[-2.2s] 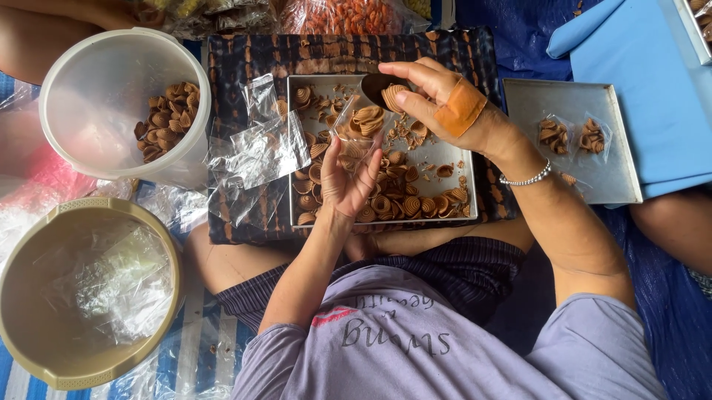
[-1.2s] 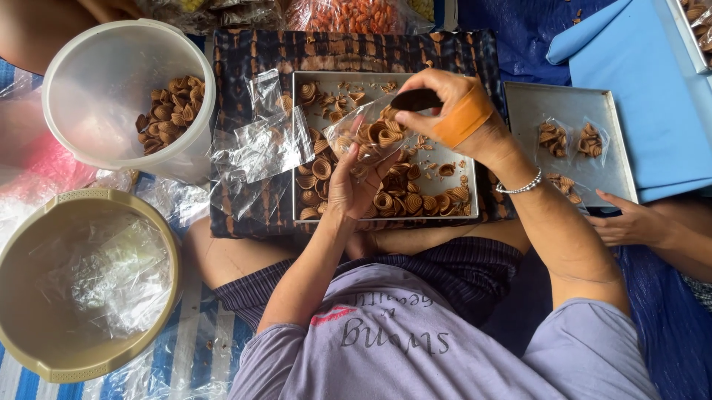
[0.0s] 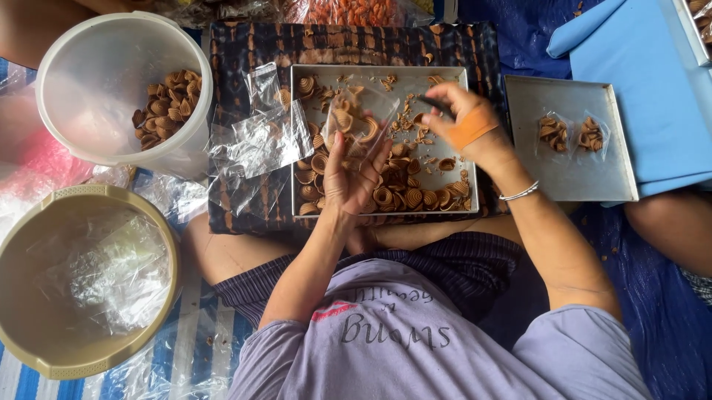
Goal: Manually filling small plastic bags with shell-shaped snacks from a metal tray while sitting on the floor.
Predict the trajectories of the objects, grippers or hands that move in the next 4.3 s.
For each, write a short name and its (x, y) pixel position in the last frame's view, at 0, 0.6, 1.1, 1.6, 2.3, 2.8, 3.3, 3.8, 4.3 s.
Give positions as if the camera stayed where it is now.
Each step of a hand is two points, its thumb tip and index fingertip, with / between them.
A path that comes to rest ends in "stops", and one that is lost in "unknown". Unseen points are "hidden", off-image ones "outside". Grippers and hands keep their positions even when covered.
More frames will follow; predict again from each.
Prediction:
dark metal spoon: (437, 106) (443, 126) (448, 148) stops
small clear plastic bag: (359, 122) (382, 141) (384, 136) (373, 134) (574, 142) (601, 169) (612, 182) stops
small clear plastic bag: (268, 142) (268, 142) (268, 142) (268, 142) (268, 142) (268, 142) (268, 142) (271, 120) (355, 125)
left hand: (341, 136)/(355, 113) (373, 149)/(380, 133) (365, 140)/(379, 121) (345, 132)/(367, 122) (325, 142)/(365, 134) (216, 145)/(242, 120) (173, 148)/(158, 121) (279, 150)/(277, 126) (352, 149)/(346, 151)
right hand: (426, 121)/(426, 97) (401, 123)/(390, 115) (404, 132)/(411, 124) (425, 126)/(423, 111) (613, 133)/(609, 128) (618, 189)/(614, 188) (630, 203)/(640, 190) (555, 141)/(554, 124) (415, 164)/(402, 108)

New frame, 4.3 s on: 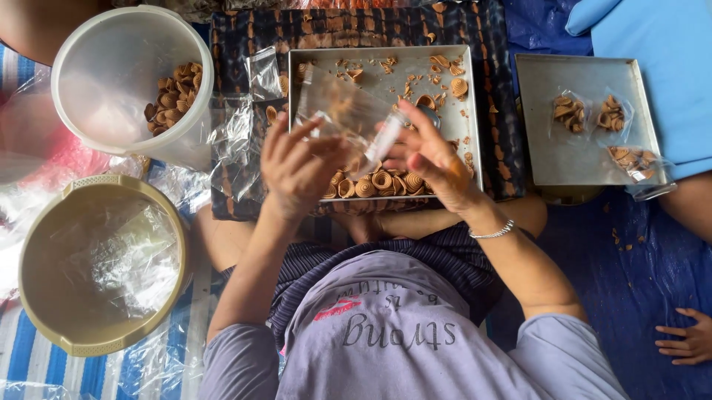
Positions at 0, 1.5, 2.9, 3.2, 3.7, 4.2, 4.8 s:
small clear plastic bag: (347, 120) (340, 134) (354, 139) (350, 136) (348, 132) (346, 135) (343, 147)
left hand: (350, 144)/(344, 147) (324, 137)/(335, 128) (328, 149)/(358, 123) (337, 143)/(346, 112) (337, 169)/(350, 115) (357, 149)/(376, 119) (316, 132)/(333, 100)
right hand: (410, 159)/(399, 100) (395, 150)/(396, 124) (377, 170)/(361, 154) (382, 191)/(367, 156) (421, 137)/(379, 124) (400, 139)/(364, 124) (404, 155)/(359, 140)

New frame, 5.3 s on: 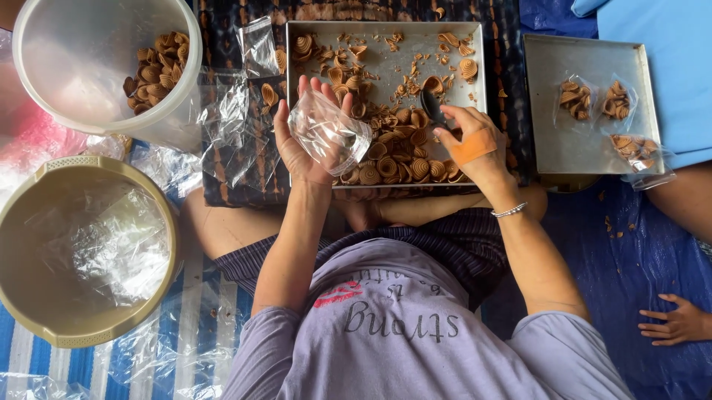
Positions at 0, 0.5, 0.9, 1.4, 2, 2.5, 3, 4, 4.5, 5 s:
dark metal spoon: (438, 117) (437, 101) (364, 140) (404, 156) (462, 102) (454, 117) (446, 132) (420, 88) (354, 51) (396, 56)
small clear plastic bag: (327, 133) (325, 131) (335, 128) (304, 128) (292, 128) (307, 132) (316, 117) (359, 104) (342, 159) (261, 160)
brown shell-shaped snacks: (384, 150) (384, 150) (375, 125) (368, 135) (368, 135) (368, 135) (365, 143) (386, 153) (386, 153) (344, 159)
left hand: (281, 100)/(302, 77) (276, 102)/(291, 78) (303, 108)/(308, 79) (259, 103)/(273, 82) (247, 104)/(259, 81) (265, 105)/(277, 85) (273, 90)/(284, 70) (330, 89)/(350, 76) (308, 125)/(332, 105) (217, 142)/(236, 118)
right hand: (435, 131)/(439, 108) (450, 112)/(435, 108) (387, 146)/(374, 144) (424, 160)/(411, 148) (475, 108)/(463, 96) (378, 137)/(393, 108) (363, 138)/(369, 112) (379, 110)/(377, 61) (366, 48)/(345, 23) (302, 114)/(294, 112)

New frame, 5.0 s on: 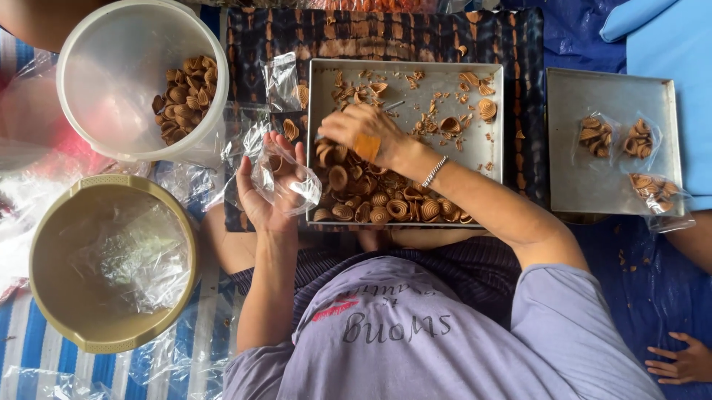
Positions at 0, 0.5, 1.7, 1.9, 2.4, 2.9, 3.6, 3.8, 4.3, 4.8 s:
dark metal spoon: (424, 80) (469, 87) (414, 132) (422, 126) (464, 95) (411, 112) (500, 73) (502, 67) (511, 87) (526, 74)
small clear plastic bag: (285, 178) (322, 178) (343, 173) (355, 157) (385, 135) (397, 131) (459, 136) (462, 132) (474, 158) (448, 155)
brown shell-shaped snacks: (367, 183) (394, 167) (394, 172) (402, 171) (427, 196) stops
left hand: (243, 160)/(262, 136) (280, 151)/(299, 130) (300, 143)/(321, 124) (312, 128)/(332, 111) (340, 111)/(367, 93) (352, 114)/(365, 110) (382, 122)/(415, 104) (411, 136)/(420, 114) (419, 152)/(431, 106) (411, 150)/(421, 117)
right hand: (327, 132)/(320, 130) (484, 94)/(471, 74) (386, 142)/(393, 117) (397, 133)/(403, 112) (428, 112)/(446, 77) (388, 150)/(404, 94) (474, 92)/(483, 64) (473, 90)/(487, 57) (479, 111)/(489, 76) (497, 96)/(507, 63)

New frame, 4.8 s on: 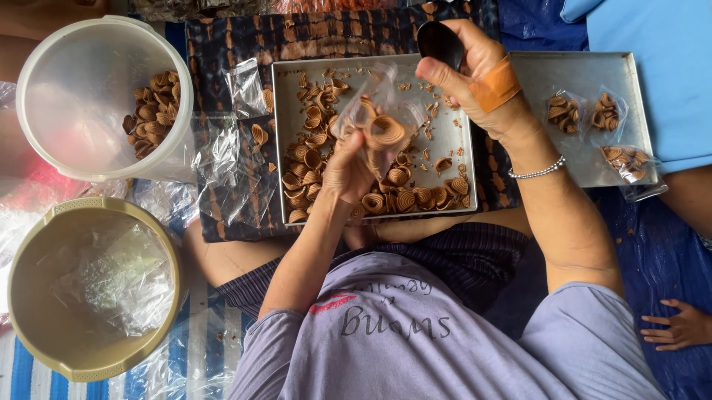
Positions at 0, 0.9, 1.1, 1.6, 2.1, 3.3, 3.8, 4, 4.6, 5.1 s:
dark metal spoon: (445, 51) (367, 128) stops
small clear plastic bag: (376, 124) (401, 170) (420, 178) (575, 123) (621, 117) (576, 163) stops
small clear plastic bag: (219, 152) (219, 152) (219, 152) (219, 152) (219, 152) (215, 140) (207, 138) (311, 148) (327, 139) (333, 145)
left hand: (360, 136)/(368, 107) (366, 136)/(398, 120) (362, 144)/(391, 129) (264, 158)/(296, 135) (201, 175)/(221, 148) (230, 172)/(204, 147) (219, 158)/(216, 147) (291, 171)/(297, 167) (288, 150)/(284, 118) (308, 156)/(313, 135)
right hand: (419, 72)/(425, 42) (423, 178)/(427, 170) (456, 154)/(463, 156) (623, 100)/(628, 106) (664, 108)/(666, 112) (534, 139)/(529, 127) (455, 135)/(441, 134) (360, 148)/(351, 104) (363, 134)/(370, 104) (369, 131)/(358, 137)

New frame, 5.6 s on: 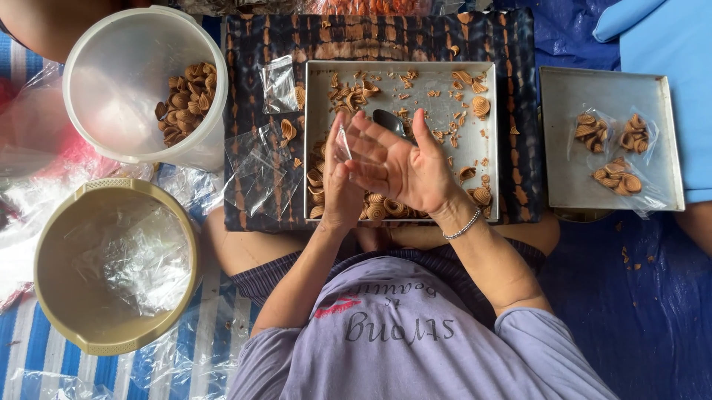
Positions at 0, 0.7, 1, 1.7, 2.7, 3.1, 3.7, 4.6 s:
dark metal spoon: (392, 124) (392, 124) (397, 132) hidden (426, 165) (467, 189) (462, 143) (449, 170)
small clear plastic bag: (358, 150) (322, 136) (304, 136) (263, 142) (305, 145) (307, 149) (309, 152) (327, 147)
brown shell-shaped snacks: (376, 200) (376, 200) (376, 200) (362, 156) (384, 158) stops
left hand: (341, 164)/(340, 114) (280, 124)/(298, 97) (263, 125)/(282, 98) (222, 134)/(243, 104) (268, 125)/(284, 109) (272, 130)/(287, 115) (274, 133)/(288, 118) (289, 131)/(304, 114)
right hand: (425, 111)/(357, 118) (448, 133)/(435, 121) (411, 143)/(406, 138) (348, 193)/(333, 177) (444, 165)/(428, 159) (478, 185)/(467, 185) (462, 156)/(459, 139) (392, 150)/(389, 140)

